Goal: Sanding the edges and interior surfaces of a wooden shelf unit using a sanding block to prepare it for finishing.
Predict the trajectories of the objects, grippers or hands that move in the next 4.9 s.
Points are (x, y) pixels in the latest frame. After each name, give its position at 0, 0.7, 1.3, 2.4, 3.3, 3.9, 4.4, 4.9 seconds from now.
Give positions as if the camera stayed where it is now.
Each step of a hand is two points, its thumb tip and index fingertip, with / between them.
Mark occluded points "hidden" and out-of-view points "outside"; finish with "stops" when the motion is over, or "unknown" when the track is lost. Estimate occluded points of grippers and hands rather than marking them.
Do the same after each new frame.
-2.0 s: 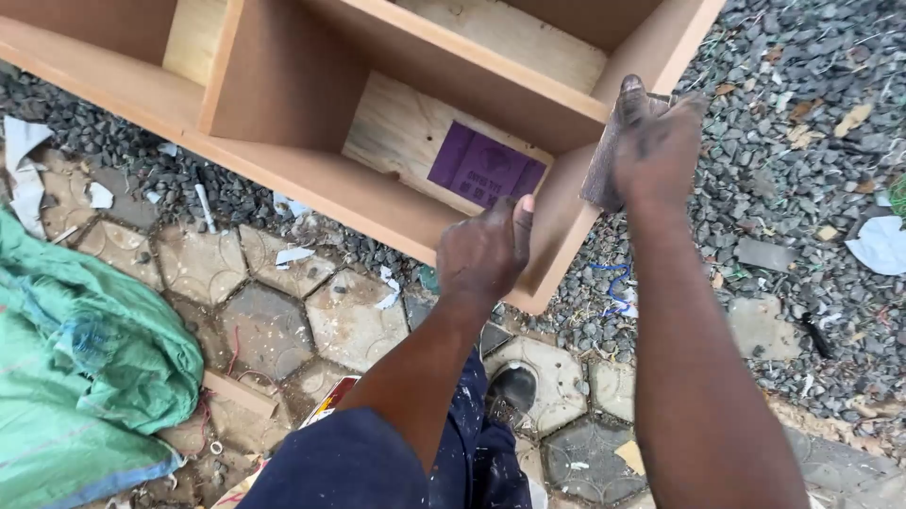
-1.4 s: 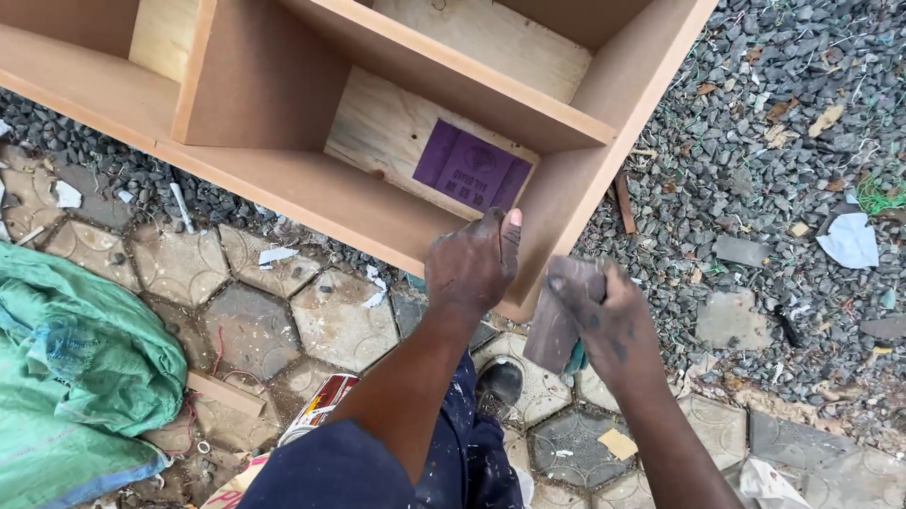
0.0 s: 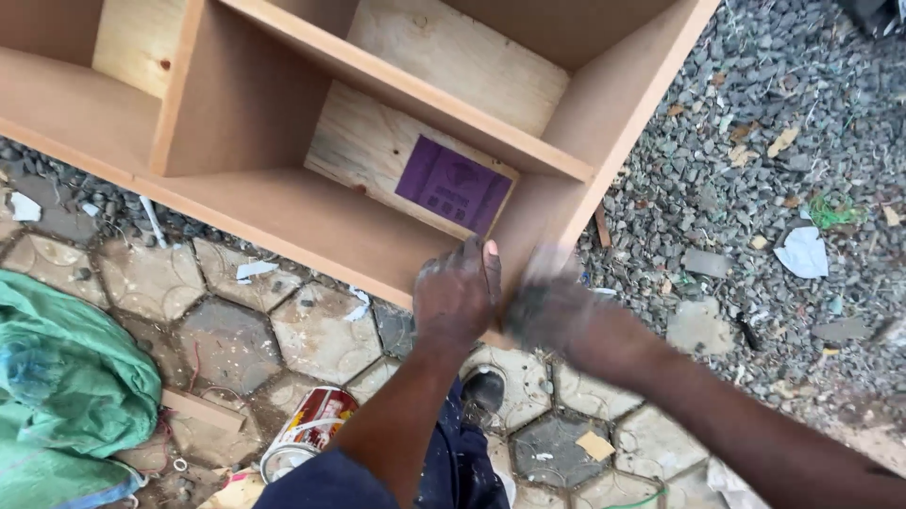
sandpaper-wrapped sanding block: (542, 283) (561, 299) (577, 278) (630, 166) (606, 196) (714, 13) (683, 46) outside
left hand: (493, 247)/(475, 248) (504, 252)/(486, 266) (500, 253)/(486, 260) (506, 254)/(490, 265) (521, 219)/(514, 237) (630, 73)/(600, 101) (622, 79)/(593, 98) (620, 76)/(593, 88)
right hand: (546, 330)/(517, 335) (544, 302)/(562, 295) (513, 294)/(543, 295) (603, 152)/(652, 162) (623, 168)/(627, 174) outside/(705, 11) outside/(701, 34) outside

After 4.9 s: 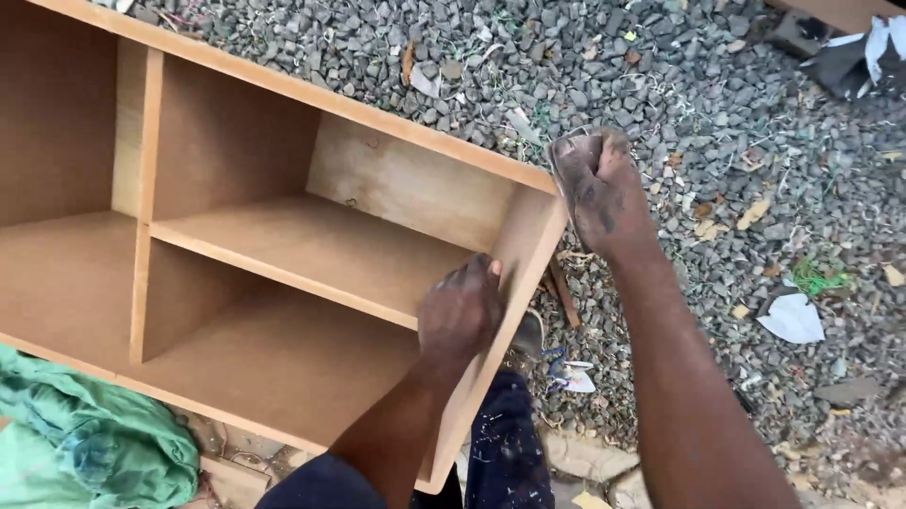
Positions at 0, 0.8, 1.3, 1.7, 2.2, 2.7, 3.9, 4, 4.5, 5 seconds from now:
sandpaper-wrapped sanding block: (576, 177) (562, 254) (496, 351) (505, 334) (553, 194) (617, 195) (509, 361) (551, 302) (521, 352) (458, 458)
left hand: (499, 267)/(486, 264) (485, 268)/(488, 274) (392, 242)/(421, 236) (407, 264)/(431, 259) (503, 260)/(498, 217) (535, 289)/(527, 253) (424, 349)/(452, 347) (427, 365)/(455, 363) (419, 360)/(467, 368) (389, 402)/(416, 401)
right hand: (566, 152)/(587, 140) (536, 258)/(576, 245) (510, 365)/(500, 370) (499, 346)/(496, 347) (579, 208)/(585, 208) (613, 178)/(627, 166) (489, 362)/(539, 341) (514, 341)/(547, 327) (483, 389)/(523, 365) (449, 457)/(489, 441)

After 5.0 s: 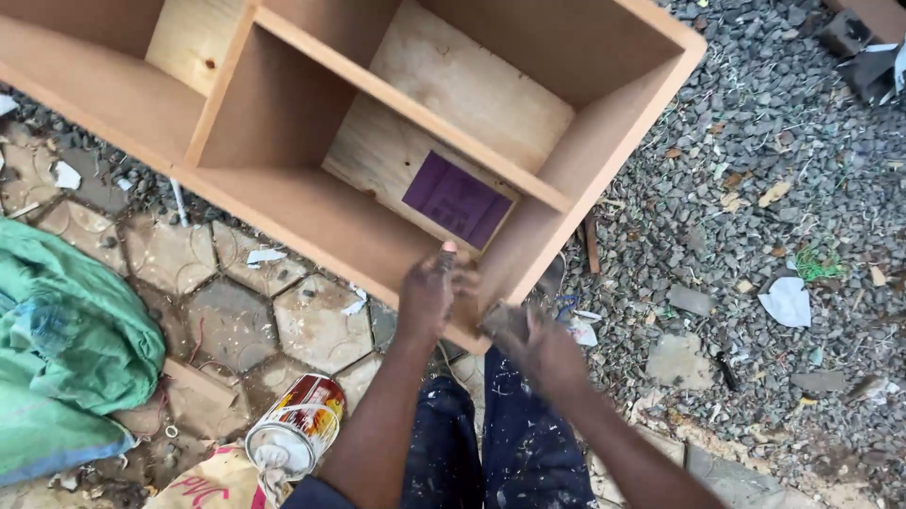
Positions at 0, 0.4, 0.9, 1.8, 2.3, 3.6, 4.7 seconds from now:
sandpaper-wrapped sanding block: (504, 327) (499, 322) (575, 235) (631, 156) (676, 197) (698, 92) (562, 285)
left hand: (450, 252)/(468, 268) (446, 293)/(462, 287) (450, 295)/(459, 281) (555, 225)/(565, 216) (643, 147)/(623, 124) (536, 193)/(535, 192) (452, 327)/(437, 338)
right hand: (501, 318)/(534, 319) (476, 327)/(528, 319) (541, 245)/(579, 251) (637, 158)/(646, 164) (672, 173)/(675, 198) (667, 97)/(687, 115) (534, 318)/(550, 312)

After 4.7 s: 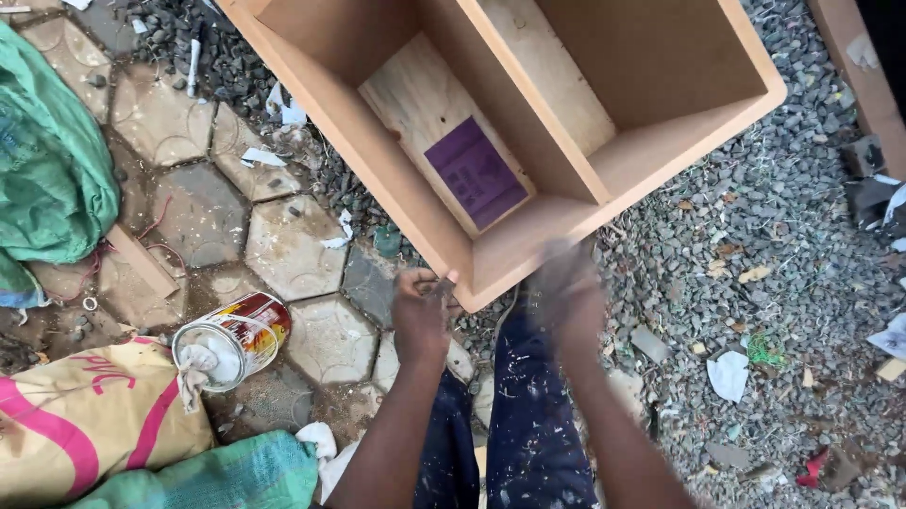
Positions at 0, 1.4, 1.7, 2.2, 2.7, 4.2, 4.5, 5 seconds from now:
sandpaper-wrapped sanding block: (561, 279) (432, 260) (370, 133) (433, 233) (461, 300) (434, 280) (448, 317) (435, 297)
left hand: (455, 273)/(434, 280) (329, 250)/(404, 235) (352, 236)/(386, 228) (389, 214)/(398, 219) (451, 294)/(446, 302) (424, 275)/(432, 275) (430, 301)/(444, 295) (425, 291)/(414, 276)
right hand: (524, 299)/(539, 300) (421, 245)/(415, 214) (349, 141)/(367, 111) (414, 206)/(431, 220) (465, 224)/(488, 231) (460, 241)/(485, 235) stops

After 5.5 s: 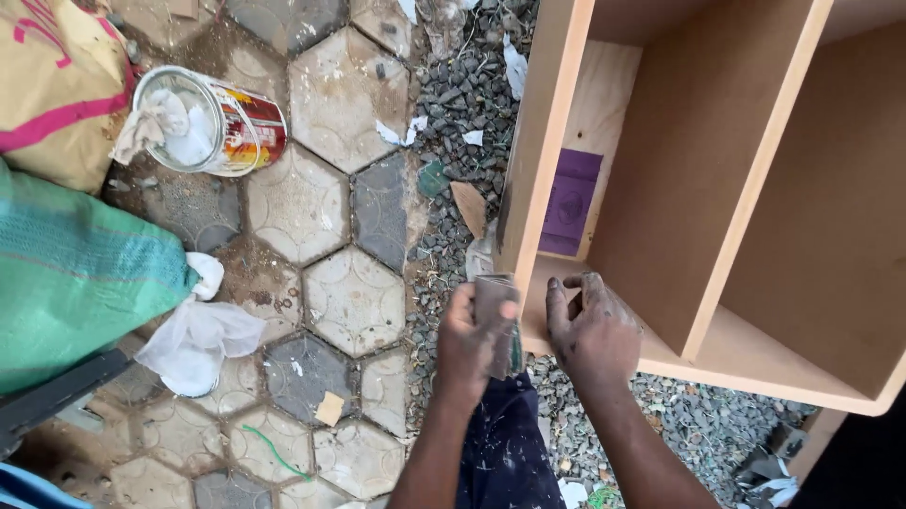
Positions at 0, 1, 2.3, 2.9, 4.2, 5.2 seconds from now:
sandpaper-wrapped sanding block: (497, 322) (535, 173) (531, 159) (555, 81) (548, 206) (561, 193)
left hand: (520, 290)/(493, 279) (558, 160)/(534, 173) (524, 142)/(527, 167) (577, 45)/(543, 79) outside/(539, 64) outside
right hand: (554, 282)/(569, 289) (556, 283)/(569, 289) (553, 285)/(565, 287) (551, 288)/(565, 290) (523, 205)/(557, 175) (559, 178)/(575, 163)

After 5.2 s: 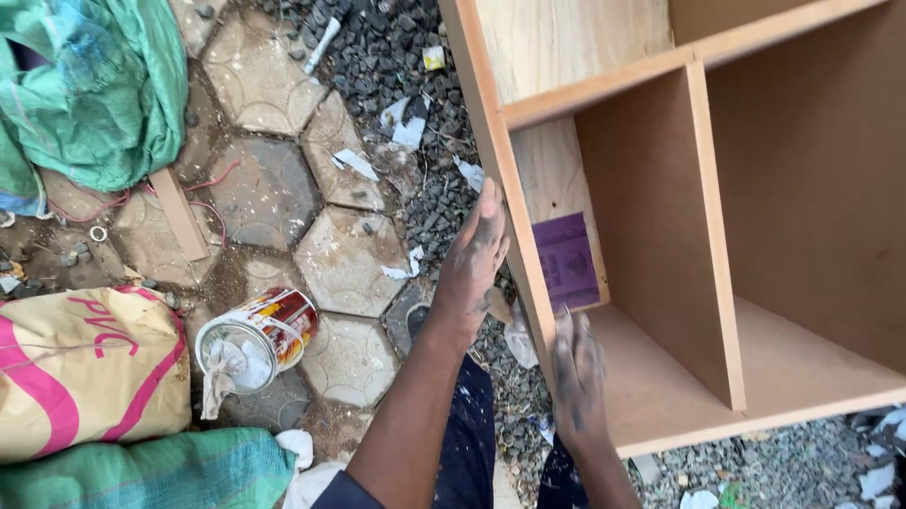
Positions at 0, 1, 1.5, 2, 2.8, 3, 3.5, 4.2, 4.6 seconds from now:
sandpaper-wrapped sanding block: (569, 346) (559, 313) (568, 334) (563, 305) (560, 353) (541, 260) (555, 285) (535, 275) (535, 269)
left hand: (482, 208)/(493, 184) (456, 190)/(502, 196) (479, 262)/(508, 222) (464, 225)/(507, 207) (440, 230)/(489, 207) (448, 235)/(488, 206) (463, 237)/(494, 205) (452, 195)/(492, 167) (447, 192)/(496, 166)
right hand: (563, 344)/(568, 306) (538, 279)/(551, 277) (554, 294)/(564, 314) (542, 269)/(550, 284) (523, 327)/(556, 325) (502, 265)/(541, 252) (521, 272)/(553, 280) (516, 228)/(539, 243) (522, 220)/(537, 232)

